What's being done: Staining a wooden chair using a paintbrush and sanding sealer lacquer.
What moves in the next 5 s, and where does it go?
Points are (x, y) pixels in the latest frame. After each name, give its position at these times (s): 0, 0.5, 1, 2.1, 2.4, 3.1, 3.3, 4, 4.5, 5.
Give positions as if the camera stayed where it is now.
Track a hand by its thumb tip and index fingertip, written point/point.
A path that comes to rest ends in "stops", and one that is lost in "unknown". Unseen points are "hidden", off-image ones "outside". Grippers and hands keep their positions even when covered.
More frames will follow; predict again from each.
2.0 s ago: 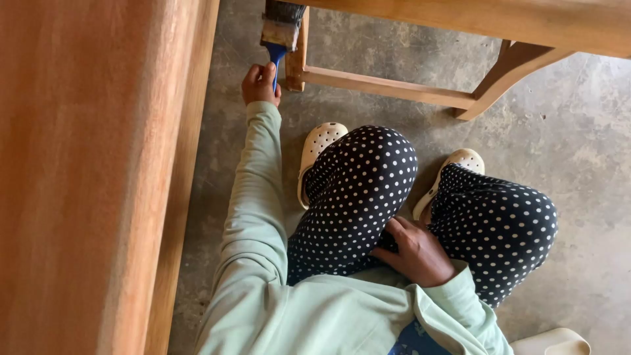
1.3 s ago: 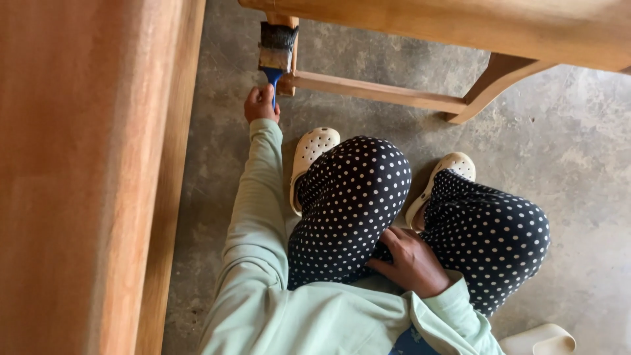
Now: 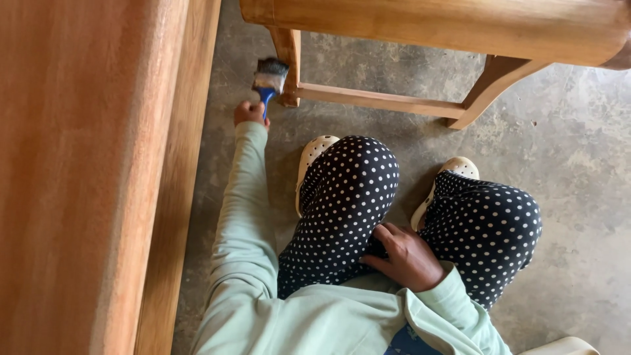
blue-handled paintbrush: (268, 83) (249, 58) (260, 46) (275, 84) (280, 109) (280, 113) (278, 119) (271, 70) (276, 75) (278, 89)
left hand: (263, 102)/(259, 111) (243, 89)/(241, 99) (257, 79)/(255, 89) (270, 110)/(271, 117) (275, 130)/(274, 140) (275, 129)/(274, 137) (272, 131)/(265, 137) (259, 97)/(259, 108) (268, 98)/(265, 109) (266, 113)/(264, 123)

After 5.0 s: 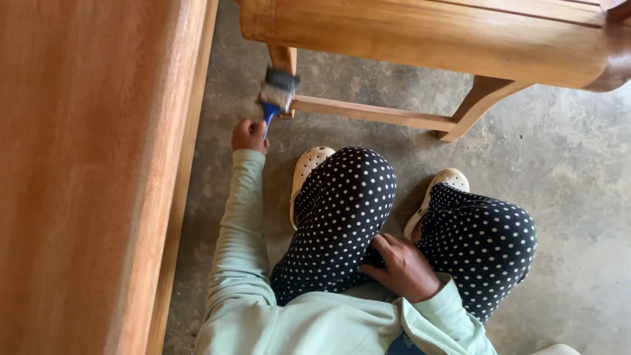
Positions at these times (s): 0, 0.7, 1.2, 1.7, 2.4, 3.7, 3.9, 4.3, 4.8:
blue-handled paintbrush: (275, 97) (283, 100) (280, 59) (268, 88) (287, 103) (275, 65) (272, 61) (269, 66) (267, 86)
left hand: (264, 120)/(261, 129) (270, 116)/(265, 122) (267, 85)/(264, 96) (262, 119)/(262, 130) (277, 135)/(276, 141) (270, 88)/(278, 104) (266, 80)/(274, 107) (264, 85)/(270, 111) (263, 104)/(271, 128)

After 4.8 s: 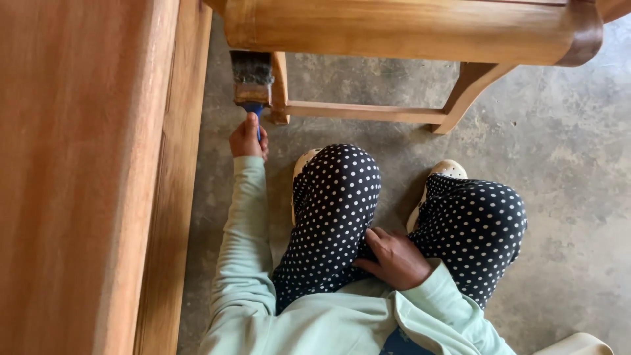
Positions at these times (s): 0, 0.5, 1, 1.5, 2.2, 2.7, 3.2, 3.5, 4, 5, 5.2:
blue-handled paintbrush: (252, 94) (253, 112) (324, 128) (410, 171) (514, 159) (491, 98) (503, 80) (492, 103) (499, 85) (501, 97) (513, 112)
left hand: (251, 112)/(261, 134) (251, 137)/(264, 156) (325, 170)/(335, 175) (380, 212)/(387, 207) (379, 219)/(388, 209) (371, 211)/(378, 196) (381, 212)/(385, 195) (381, 213)/(387, 196) (384, 216)/(389, 196) stops
right hand: (358, 264)/(365, 240) (354, 265)/(366, 243) (361, 247)/(364, 239) (393, 225)/(390, 193) (507, 185)/(497, 178) (492, 110)/(477, 118) (500, 92)/(491, 95) (488, 119)/(478, 118) (494, 101)/(488, 100) (495, 113)/(487, 114) (506, 130)/(492, 131)

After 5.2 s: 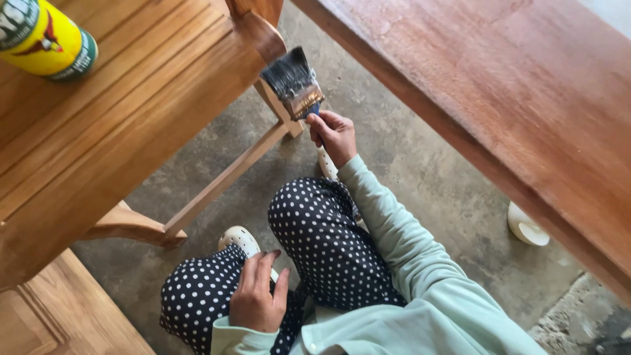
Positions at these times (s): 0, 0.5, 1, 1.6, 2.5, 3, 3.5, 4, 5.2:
blue-handled paintbrush: (304, 101) (308, 116) (310, 116) (282, 90) (296, 106) (295, 114) (295, 106) (280, 89) (297, 94)
right hand: (312, 117)/(307, 123) (315, 129)/(312, 132) (314, 133)/(317, 133) (292, 98)/(289, 113) (309, 119)/(305, 134) (308, 127)/(305, 140) (305, 118)/(299, 121) (285, 96)/(280, 99) (304, 105)/(297, 110)

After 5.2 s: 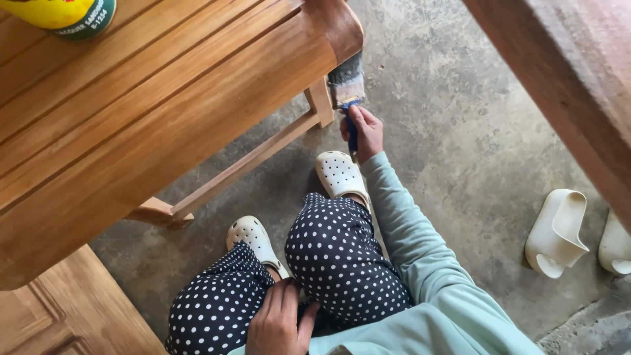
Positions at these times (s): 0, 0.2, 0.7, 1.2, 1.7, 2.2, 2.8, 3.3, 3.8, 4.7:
blue-handled paintbrush: (348, 93) (331, 89) (330, 106) (338, 120) (336, 84) (341, 89) (343, 95) (338, 107) (335, 118) (340, 125)
left hand: (315, 307)/(297, 282) (315, 305)/(296, 282) (313, 305)/(296, 282) (313, 313)/(297, 294) (317, 321)/(303, 302) (319, 325)/(305, 303) (319, 323)/(305, 301) (317, 322)/(304, 303) (319, 321)/(305, 301) (322, 315)/(306, 295)
right hand: (354, 108)/(344, 112) (335, 101)/(326, 107) (333, 115)/(330, 122) (343, 128)/(342, 138) (340, 94)/(335, 105) (349, 105)/(339, 104) (350, 112)/(343, 109) (343, 118)/(340, 121) (340, 127)/(337, 131) (347, 134)/(346, 141)

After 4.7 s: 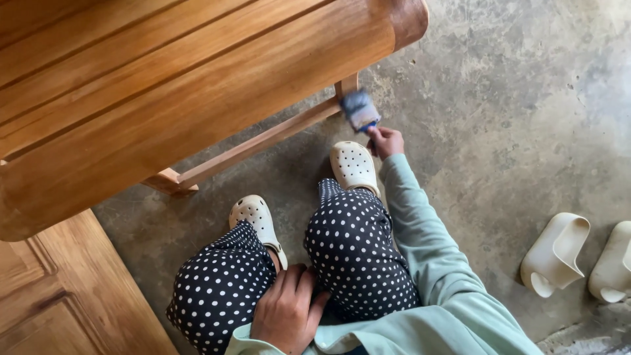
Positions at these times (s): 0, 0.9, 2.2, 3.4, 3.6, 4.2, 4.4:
blue-handled paintbrush: (364, 116) (365, 85) (378, 112) (368, 83) (356, 109) (361, 103) (370, 94)
right hand: (370, 127)/(367, 134) (372, 97)/(370, 110) (382, 135)/(376, 129) (368, 103)/(366, 94) (361, 124)/(359, 123) (362, 122)/(357, 123) (370, 111)/(363, 113)

